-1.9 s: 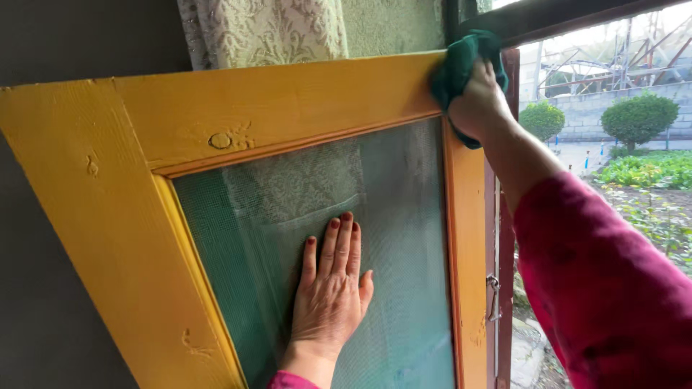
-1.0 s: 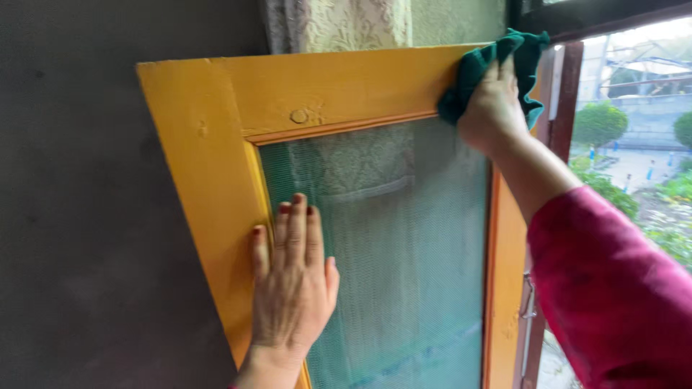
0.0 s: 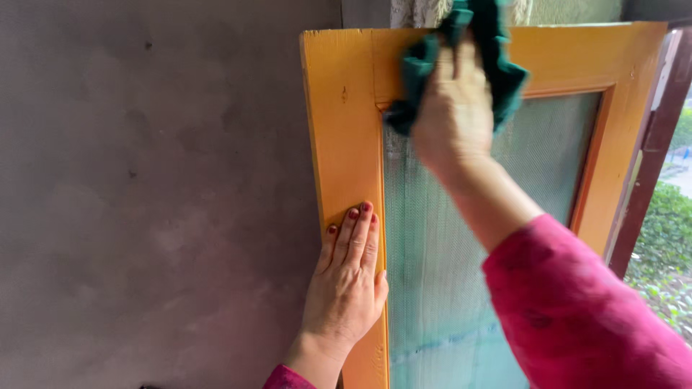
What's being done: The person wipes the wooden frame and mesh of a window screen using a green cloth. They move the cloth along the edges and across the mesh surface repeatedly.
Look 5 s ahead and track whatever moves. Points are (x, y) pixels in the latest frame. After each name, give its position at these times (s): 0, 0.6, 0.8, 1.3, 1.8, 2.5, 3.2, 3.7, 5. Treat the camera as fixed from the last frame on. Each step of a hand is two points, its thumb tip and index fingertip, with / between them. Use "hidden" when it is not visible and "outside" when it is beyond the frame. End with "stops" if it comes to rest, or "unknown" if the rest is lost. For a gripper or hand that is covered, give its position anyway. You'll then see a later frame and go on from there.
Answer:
green cloth: (460, 67) (352, 257) (334, 141) (350, 303) (342, 233) (334, 349) outside outside (351, 354)
left hand: (384, 271)/(371, 213) (363, 371)/(360, 315) outside/(343, 338) outside/(315, 371) outside outside outside outside outside/(323, 380)
right hand: (435, 98)/(446, 37) (348, 282)/(324, 275) (320, 166)/(310, 151) (335, 336)/(320, 317) (327, 262)/(321, 241) (340, 376)/(317, 372) outside outside (364, 381)/(336, 368)

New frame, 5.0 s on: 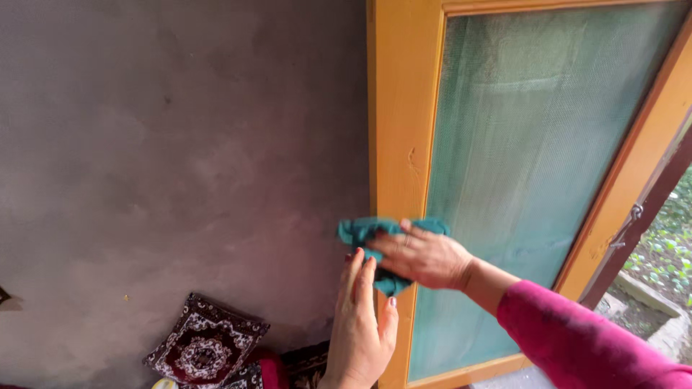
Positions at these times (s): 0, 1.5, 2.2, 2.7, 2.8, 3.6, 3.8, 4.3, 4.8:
green cloth: (389, 246) outside outside outside outside (685, 166) outside (624, 269) (563, 352)
left hand: (392, 301)/(369, 258) (465, 94)/(447, 32) (464, 100)/(462, 41) (523, 61)/outside (526, 56)/outside (599, 210)/(590, 165) (588, 250)/(578, 208) (550, 335)/(537, 294) (503, 382)/(493, 343)
right hand: (400, 269)/(376, 257) outside outside (555, 22)/outside (580, 8)/outside (642, 169)/(678, 144) (661, 146)/outside (589, 269)/(623, 259) (547, 339)/(568, 346)

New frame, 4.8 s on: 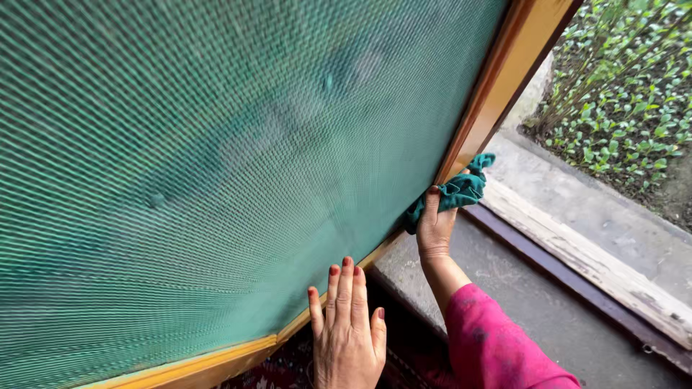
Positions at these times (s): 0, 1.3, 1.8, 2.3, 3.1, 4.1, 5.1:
green cloth: (454, 192) (297, 331) outside hidden hidden hidden hidden
left hand: (381, 312)/(354, 267) outside outside unknown
right hand: (433, 187)/(458, 177) (282, 351)/(289, 342) outside unknown

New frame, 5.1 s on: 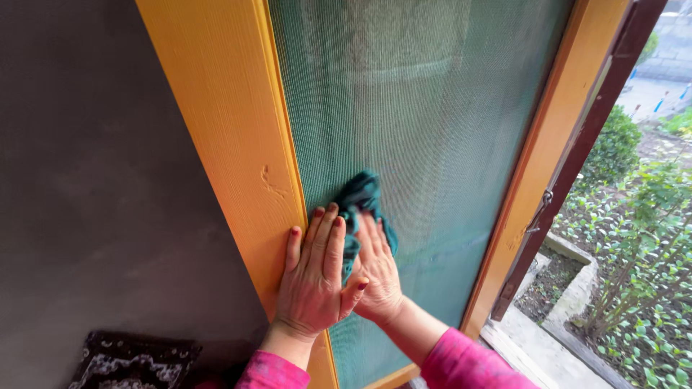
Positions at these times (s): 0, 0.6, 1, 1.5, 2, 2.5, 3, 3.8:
green cloth: (362, 216) (459, 234) (350, 298) (407, 285) (435, 283) (338, 343) (416, 318) (411, 328)
left hand: (366, 277)/(335, 218) (356, 325)/(327, 277) (352, 339)/(322, 292) (358, 349)/(330, 304) (348, 372)/(325, 329) (347, 382)/(328, 340) outside/(320, 356) outside/(319, 366)
right hand: (333, 265)/(339, 225) (431, 248)/(447, 225) (358, 322)/(347, 306) (385, 301)/(396, 278) (422, 297)/(425, 275) (329, 380)/(323, 355) (397, 330)/(413, 308) (394, 341)/(408, 321)

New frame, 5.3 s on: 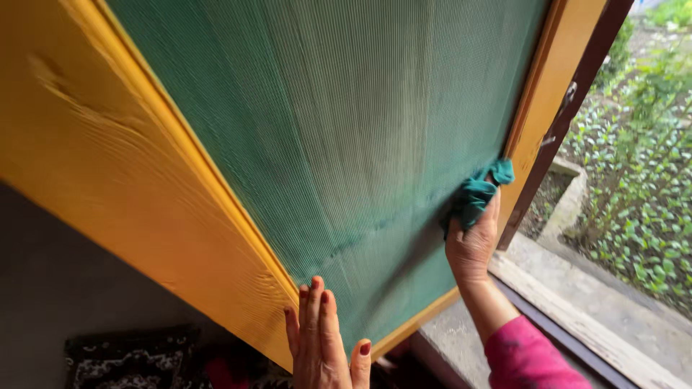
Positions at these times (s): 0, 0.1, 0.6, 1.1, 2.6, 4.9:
green cloth: (476, 197) (475, 198) (482, 61) (348, 11) outside hidden
left hand: (366, 338)/(324, 294) (369, 326)/(324, 276) (365, 227)/(280, 120) (261, 20)/outside (163, 7)/outside (131, 9)/outside
right hand: (458, 215)/(479, 180) (454, 219)/(479, 183) (464, 108)/(480, 47) (339, 92)/(302, 51) outside unknown

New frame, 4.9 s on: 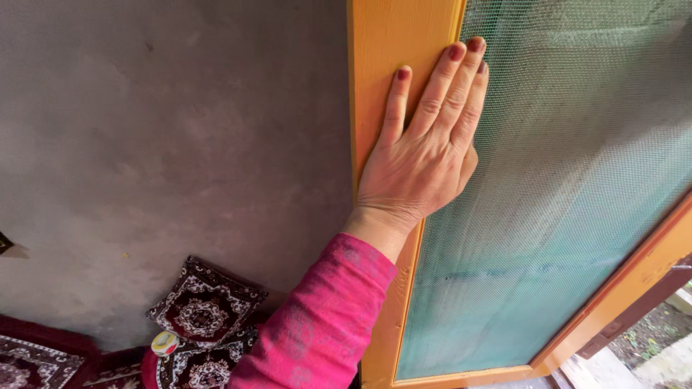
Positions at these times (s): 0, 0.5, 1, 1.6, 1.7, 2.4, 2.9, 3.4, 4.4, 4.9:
green cloth: hidden (575, 60) (645, 79) outside outside (666, 126) (518, 145) (503, 141) (468, 132) (431, 205)
left hand: (466, 125)/(480, 60) (469, 134)/(482, 68) (475, 131)/(489, 64) (474, 137)/(489, 70) (475, 135)/(489, 70) (466, 144)/(476, 89) (454, 170)/(470, 111) (449, 197)/(444, 136) (453, 213)/(431, 139) (437, 276)/(397, 173)

